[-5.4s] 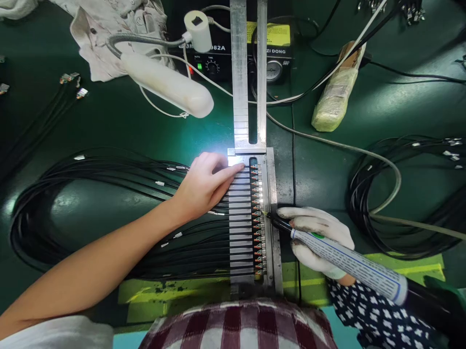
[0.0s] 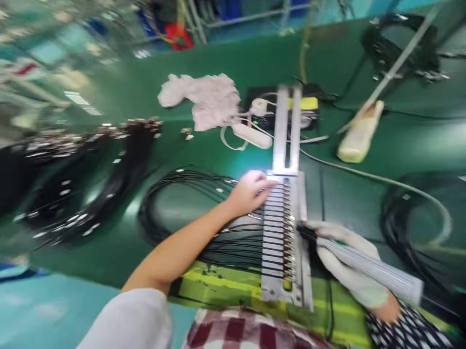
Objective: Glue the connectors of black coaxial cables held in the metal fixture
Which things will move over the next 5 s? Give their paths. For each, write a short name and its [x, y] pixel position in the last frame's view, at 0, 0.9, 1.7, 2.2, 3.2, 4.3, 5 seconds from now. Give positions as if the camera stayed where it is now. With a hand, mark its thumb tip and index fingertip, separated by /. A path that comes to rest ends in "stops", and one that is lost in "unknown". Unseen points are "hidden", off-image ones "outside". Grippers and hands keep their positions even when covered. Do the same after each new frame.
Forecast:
glue dispenser syringe: [368, 269] [385, 275] [390, 296] [388, 293] [388, 290] [394, 308] [392, 303]
right hand: [317, 241]/[318, 235] [317, 245]/[318, 237] [318, 258]/[319, 249] [317, 257]/[318, 248] [317, 253]/[319, 245] [320, 266]/[321, 258] [319, 263]/[320, 255]

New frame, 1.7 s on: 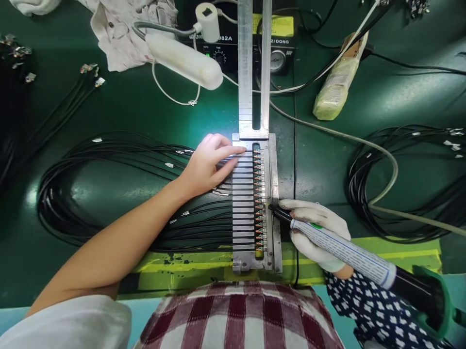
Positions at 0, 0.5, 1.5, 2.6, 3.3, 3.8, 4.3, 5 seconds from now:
glue dispenser syringe: [357, 258] [355, 254] [355, 252] [359, 267] [358, 263] [367, 286] [358, 278] [361, 280]
right hand: [288, 227]/[290, 219] [288, 226]/[289, 218] [288, 222]/[290, 215] [290, 234]/[292, 228] [289, 231]/[291, 225] [293, 244]/[295, 236] [288, 241]/[291, 234] [290, 244]/[292, 238]

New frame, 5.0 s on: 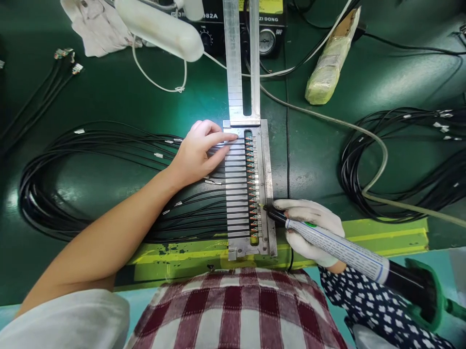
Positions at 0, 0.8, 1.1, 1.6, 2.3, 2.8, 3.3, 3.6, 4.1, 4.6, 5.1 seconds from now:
glue dispenser syringe: [351, 254] [362, 268] [352, 268] [350, 264] [350, 262] [363, 279] [351, 283] [351, 280] [353, 282] [351, 279] [360, 299]
right hand: [283, 227]/[285, 220] [289, 231]/[291, 223] [285, 234]/[286, 226] [283, 232]/[284, 225] [283, 231]/[284, 224] [289, 240]/[291, 230] [284, 242]/[283, 234] [283, 244]/[284, 234] [286, 245]/[286, 237] [285, 241]/[284, 233] [290, 252]/[289, 245]

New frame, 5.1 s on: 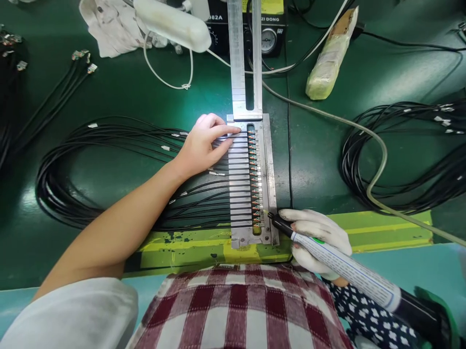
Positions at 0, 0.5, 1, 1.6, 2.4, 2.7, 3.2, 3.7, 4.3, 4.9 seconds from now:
glue dispenser syringe: [360, 276] [352, 268] [355, 271] [354, 268] [353, 274] [365, 290] [354, 280] [356, 281] [355, 276] [355, 291]
right hand: [292, 237]/[291, 230] [288, 233]/[287, 227] [289, 236]/[288, 230] [287, 235]/[287, 227] [288, 237]/[288, 229] [294, 245]/[291, 237] [287, 243]/[287, 235] [288, 246]/[287, 236] [289, 240]/[287, 233] [288, 252]/[288, 242]

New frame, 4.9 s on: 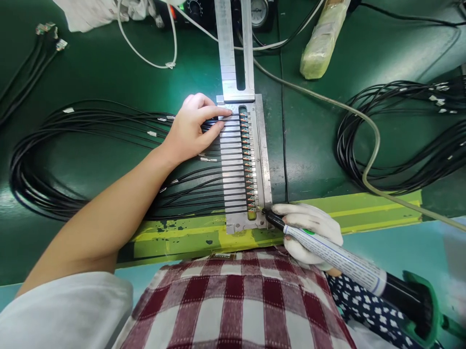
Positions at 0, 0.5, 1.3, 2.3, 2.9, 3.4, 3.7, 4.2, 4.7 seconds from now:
glue dispenser syringe: [349, 265] [350, 263] [351, 260] [350, 271] [352, 274] [352, 270] [351, 269] [354, 268] outside
left hand: [223, 123]/[234, 117] [223, 124]/[233, 115] [223, 124]/[233, 116] [223, 124]/[231, 115] [222, 124]/[231, 114] [222, 123]/[231, 114] [223, 124]/[231, 115] [225, 123]/[232, 115] [267, 106]/[270, 102]
right hand: [283, 233]/[283, 223] [284, 232]/[283, 222] [287, 233]/[284, 223] [287, 239]/[284, 230] [286, 241]/[284, 231] [285, 241]/[283, 230] [285, 239]/[283, 228] [288, 239]/[288, 231] outside/[457, 118]

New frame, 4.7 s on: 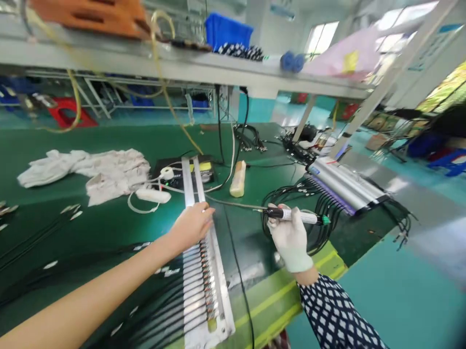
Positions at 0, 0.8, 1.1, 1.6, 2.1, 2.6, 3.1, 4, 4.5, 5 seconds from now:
glue dispenser syringe: [297, 215] [290, 199] [257, 199] [249, 194] hidden hidden hidden hidden hidden hidden
tape-wrapped cardboard sleeve: [238, 179] [209, 226] [205, 245] [224, 244] [245, 178] [234, 179] stops
metal fixture with hinged clamp: [205, 281] [205, 281] [205, 281] [205, 281] [205, 281] [205, 281] [205, 281] [205, 271] [265, 240] [307, 218]
bundle of black coaxial cables: [95, 296] [95, 296] [95, 296] [95, 296] [95, 296] [95, 296] [95, 296] [95, 296] [133, 312] [206, 265]
left hand: [211, 218]/[214, 214] [182, 253]/[197, 227] [169, 278]/[187, 246] [203, 276]/[209, 236] [179, 236]/[181, 224] [181, 240]/[181, 228] [179, 237]/[178, 225] outside outside [160, 266]/[167, 257]
right hand: [296, 207]/[281, 208] [284, 190]/[268, 195] [241, 200]/[231, 202] [251, 194]/[229, 200] [235, 174]/[242, 169] [189, 161]/[191, 155] unknown

